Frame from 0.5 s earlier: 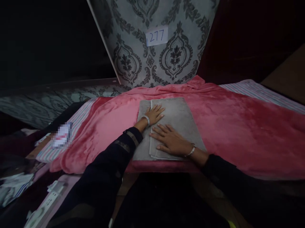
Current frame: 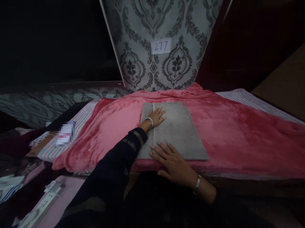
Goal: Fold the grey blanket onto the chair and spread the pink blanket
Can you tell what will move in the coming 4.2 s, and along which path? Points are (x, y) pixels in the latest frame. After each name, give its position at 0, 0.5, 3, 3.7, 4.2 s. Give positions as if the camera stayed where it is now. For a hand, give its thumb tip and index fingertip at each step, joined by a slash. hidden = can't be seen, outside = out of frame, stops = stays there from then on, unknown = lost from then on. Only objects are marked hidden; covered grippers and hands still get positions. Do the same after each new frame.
folded grey blanket: (171, 128) (171, 128) (171, 140) (167, 130) (167, 130)
left hand: (164, 118)/(165, 112) (147, 130)/(146, 121) (138, 124)/(138, 128) (139, 118)/(139, 112) (158, 124)/(154, 115)
right hand: (158, 172)/(148, 154) (163, 163)/(156, 146) (195, 127)/(194, 134) (196, 122)/(194, 113) (167, 120)/(168, 112)

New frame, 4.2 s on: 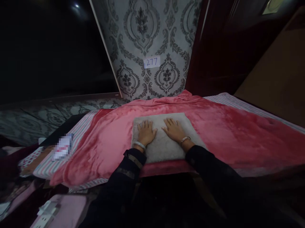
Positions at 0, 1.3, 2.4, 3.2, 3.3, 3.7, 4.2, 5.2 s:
left hand: (155, 129)/(151, 122) (144, 126)/(143, 121) (148, 131)/(148, 124) (153, 142)/(151, 134) (153, 143)/(151, 134) (153, 143)/(152, 134) (158, 151)/(157, 139) (142, 142)/(140, 132)
right hand: (163, 125)/(164, 118) (147, 125)/(144, 121) (168, 132)/(167, 123) (195, 145)/(193, 136) (195, 145)/(193, 136) (172, 133)/(171, 122) (155, 133)/(153, 125) (142, 128)/(142, 122)

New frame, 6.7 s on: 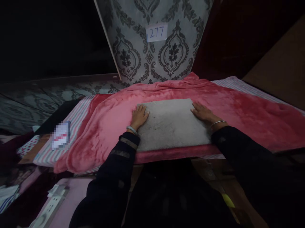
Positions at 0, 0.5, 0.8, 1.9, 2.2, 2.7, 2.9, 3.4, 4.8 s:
left hand: (147, 112)/(145, 107) (152, 130)/(149, 121) (152, 129)/(149, 120) (151, 130)/(148, 121) (150, 119)/(149, 114) (156, 110)/(153, 105) (156, 110)/(153, 105) (156, 111)/(150, 105) (143, 110)/(144, 106)
right hand: (190, 108)/(191, 103) (152, 134)/(150, 124) (179, 129)/(181, 119) (178, 124)/(179, 115) (191, 119)/(190, 111) (160, 110)/(159, 104) (170, 105)/(171, 101) (176, 104)/(178, 100) (167, 106)/(168, 102)

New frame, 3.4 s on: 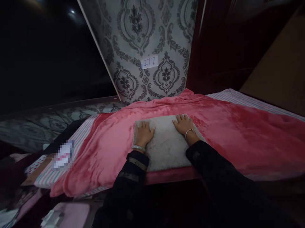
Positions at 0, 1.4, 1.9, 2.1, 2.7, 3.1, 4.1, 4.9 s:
folded grey blanket: (166, 139) (166, 139) (166, 139) (166, 139) (166, 139) (168, 141) (159, 143) (154, 150)
left hand: (153, 128)/(148, 122) (141, 127)/(143, 123) (142, 130)/(143, 126) (147, 144)/(148, 136) (148, 151)/(148, 142) (140, 150)/(135, 141) (128, 141)/(129, 139) (127, 144)/(125, 144)
right hand: (174, 120)/(176, 116) (164, 123)/(166, 118) (185, 132)/(185, 124) (158, 150)/(154, 140) (197, 152)/(198, 140) (207, 160)/(206, 146) (202, 157)/(198, 143) (179, 137)/(180, 136)

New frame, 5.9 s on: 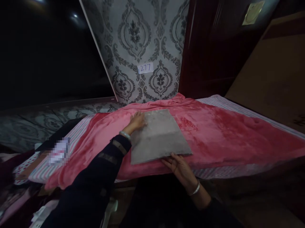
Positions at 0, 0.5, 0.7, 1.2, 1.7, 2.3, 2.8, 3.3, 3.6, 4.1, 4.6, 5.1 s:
left hand: (145, 125)/(145, 113) (131, 150)/(130, 145) (134, 151)/(132, 145) (136, 153)/(133, 145) (136, 153)/(133, 144) (136, 153)/(133, 145) (135, 153)/(134, 145) (143, 130)/(141, 122) (151, 115)/(150, 114) (153, 112)/(152, 114) stops
right hand: (170, 154)/(173, 156) (171, 156)/(177, 157) (171, 158)/(177, 156) (171, 156)/(173, 149) (172, 154)/(171, 149) (174, 153)/(173, 148) (173, 154)/(173, 149) (169, 155)/(169, 151) (168, 153)/(167, 153) (167, 155)/(165, 158) stops

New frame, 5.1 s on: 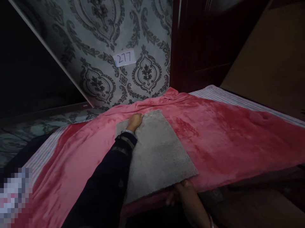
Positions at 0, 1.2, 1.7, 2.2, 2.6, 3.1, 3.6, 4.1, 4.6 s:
folded grey blanket: (152, 151) (154, 153) (152, 151) (147, 153) (147, 153) (147, 153) (147, 153) (149, 159) (148, 158)
left hand: (142, 116)/(142, 118) (145, 116)/(143, 119) (144, 116)/(143, 119) (137, 115)/(135, 111) (139, 128)/(135, 122) (134, 133)/(130, 126) (124, 161)/(123, 149) (115, 191)/(117, 175) (133, 191)/(134, 182)
right hand: (168, 176)/(163, 182) (143, 155)/(137, 141) (154, 199)/(137, 180) (156, 136)/(152, 123) (148, 124)/(147, 118) (149, 125)/(148, 119) (174, 151)/(172, 138) (196, 171)/(189, 151) (193, 173)/(184, 171)

